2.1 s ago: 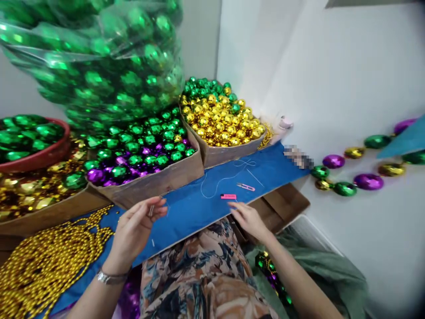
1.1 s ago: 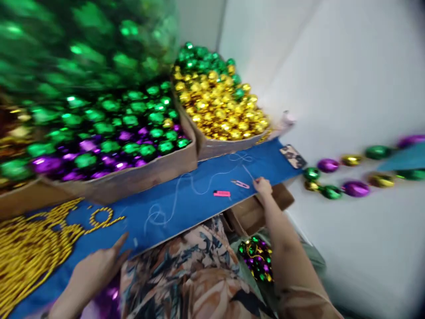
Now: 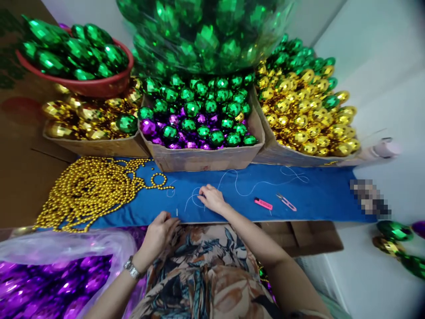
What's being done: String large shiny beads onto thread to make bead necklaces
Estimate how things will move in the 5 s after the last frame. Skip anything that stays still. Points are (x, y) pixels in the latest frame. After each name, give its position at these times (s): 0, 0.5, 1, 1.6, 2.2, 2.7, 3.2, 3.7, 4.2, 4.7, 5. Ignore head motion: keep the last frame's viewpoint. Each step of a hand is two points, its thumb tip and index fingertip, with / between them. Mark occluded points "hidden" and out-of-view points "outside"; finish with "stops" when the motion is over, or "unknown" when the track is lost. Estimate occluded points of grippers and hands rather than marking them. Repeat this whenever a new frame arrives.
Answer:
long metal beading needle: hidden hidden (190, 210) (197, 207) (198, 227) (197, 229) (197, 228) (196, 232) (195, 235) (195, 232) (194, 212)
left hand: (177, 222)/(179, 222) (180, 213)/(183, 207) (192, 211)/(195, 206) (198, 213)/(202, 210) (207, 221)/(209, 217) (207, 222)/(208, 218) (207, 222)/(208, 219) (206, 222)/(208, 218) (204, 220)/(207, 214) (203, 219)/(209, 215) (200, 209)/(203, 207)
right hand: (199, 197)/(199, 196) (226, 202)/(223, 200) (217, 199)/(217, 198) (207, 192)/(205, 194) (209, 197)/(209, 191) (208, 199)/(206, 194) (207, 199)/(206, 194) (206, 201)/(202, 198) (205, 201)/(201, 197) (209, 200)/(210, 192) (214, 196)/(210, 187)

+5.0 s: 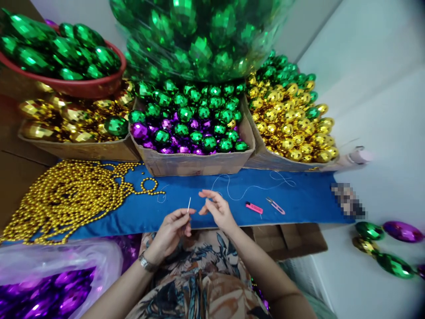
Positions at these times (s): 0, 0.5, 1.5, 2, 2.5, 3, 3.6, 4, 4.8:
long metal beading needle: (186, 218) (186, 215) (186, 223) (187, 224) (186, 223) (174, 212) (180, 213) stops
white thread: (220, 178) (221, 179) (219, 179) (220, 179) (219, 178) (228, 186) (230, 196) (228, 194) (212, 183)
left hand: (193, 215)/(195, 212) (190, 209)/(192, 206) (190, 216)/(193, 212) (190, 217)/(194, 213) (188, 220)/(194, 214) (177, 210)/(181, 206) (182, 214)/(187, 211) (180, 207)/(180, 204) (179, 213)/(184, 211)
right hand: (206, 202)/(202, 192) (203, 194)/(202, 193) (196, 211)/(193, 214) (196, 211)/(194, 214) (195, 210)/(191, 210) (269, 174)/(266, 176) (200, 205)/(195, 193) (195, 211)/(193, 206) (208, 190)/(205, 188)

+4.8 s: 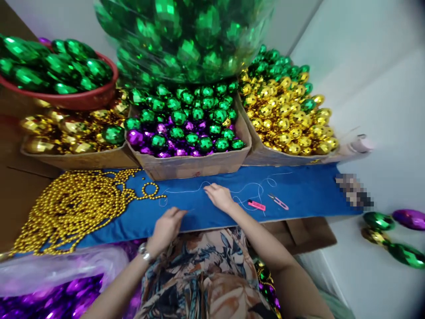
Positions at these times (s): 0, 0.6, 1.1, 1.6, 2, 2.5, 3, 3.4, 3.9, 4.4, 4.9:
white thread: (211, 183) (213, 188) (216, 189) (213, 188) (215, 188) (217, 193) (222, 196) (225, 197) (227, 200) stops
long strand of small gold beads: (74, 208) (74, 208) (63, 208) (61, 209) (57, 209) (28, 214) (24, 218) hidden hidden hidden hidden
left hand: (180, 216)/(185, 213) (163, 193)/(164, 194) (165, 192)/(167, 193) (163, 190)/(163, 191) (167, 190)/(170, 192) (171, 190)/(170, 193) (172, 197)/(162, 183) (174, 200)/(175, 196) (178, 199)/(178, 202) (181, 204)/(180, 209) (179, 202)/(182, 201)
right hand: (208, 192)/(205, 189) (183, 195)/(182, 196) (187, 192)/(187, 193) (181, 194)/(181, 194) (183, 195)/(183, 195) (179, 201)/(179, 201) (176, 201)/(172, 193) (184, 190)/(184, 195) (180, 209)/(177, 208) (184, 198)/(182, 200) (183, 202)/(181, 199)

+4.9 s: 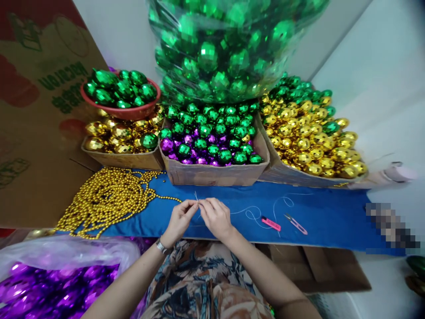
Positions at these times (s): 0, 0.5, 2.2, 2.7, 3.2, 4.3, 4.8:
long strand of small gold beads: (106, 199) (107, 200) (90, 204) (128, 196) (153, 190) (118, 197) (120, 196)
left hand: (198, 205)/(200, 205) (200, 203)/(200, 208) (158, 186)/(158, 184) unknown
right hand: (201, 205)/(199, 202) (210, 194)/(209, 197) (266, 173)/(269, 172) unknown

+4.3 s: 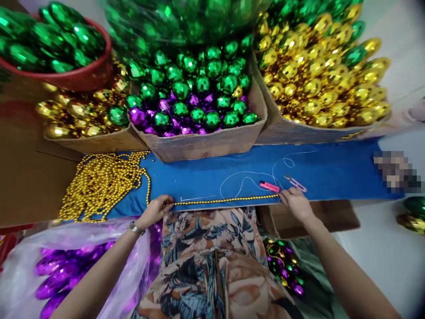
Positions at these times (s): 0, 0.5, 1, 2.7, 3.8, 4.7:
white thread: (247, 177) (248, 177) (249, 177) (204, 168) (219, 175) (196, 174)
long strand of small gold beads: (101, 184) (103, 184) (105, 182) (170, 183) stops
short strand of small gold beads: hidden hidden hidden (257, 159) (295, 158) (295, 158)
pink thread snips: (296, 184) (296, 184) (296, 184) (296, 184) (296, 180) (222, 176)
left hand: (174, 203)/(174, 202) (179, 202)/(177, 202) (179, 200)/(179, 198) (136, 182)/(136, 185) (164, 179)/(163, 182) (155, 178)/(153, 182)
right hand: (281, 194)/(283, 196) (281, 194)/(283, 196) (281, 193)/(283, 196) (282, 163)/(284, 157) (300, 184)/(302, 182) (220, 179)/(223, 177)

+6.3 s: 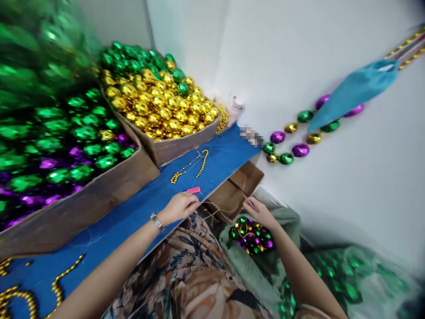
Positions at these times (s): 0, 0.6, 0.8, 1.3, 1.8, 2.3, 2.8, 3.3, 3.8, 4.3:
long metal beading needle: (127, 257) (127, 257) (127, 257) (127, 257) (127, 257) (125, 261) (135, 239) (109, 241) stops
white thread: (212, 213) (208, 206) (208, 207) (168, 177) (108, 222) (103, 225) (97, 223) stops
short strand of small gold beads: (191, 165) (191, 165) (191, 165) (193, 167) (169, 177) (160, 182) stops
pink thread snips: (247, 200) (214, 212) (212, 210) (211, 182) (218, 182) stops
left hand: (198, 203)/(198, 206) (206, 208)/(207, 211) (207, 208)/(209, 212) (136, 177)/(133, 177) outside (67, 252)/(74, 249) (74, 252)/(85, 247) (91, 252)/(95, 245) stops
right hand: (244, 202)/(246, 205) (217, 215)/(216, 210) (214, 214)/(213, 210) (212, 185)/(212, 180) (181, 200)/(179, 197) (131, 256)/(133, 250) (132, 240)/(126, 242) (107, 245)/(107, 244) stops

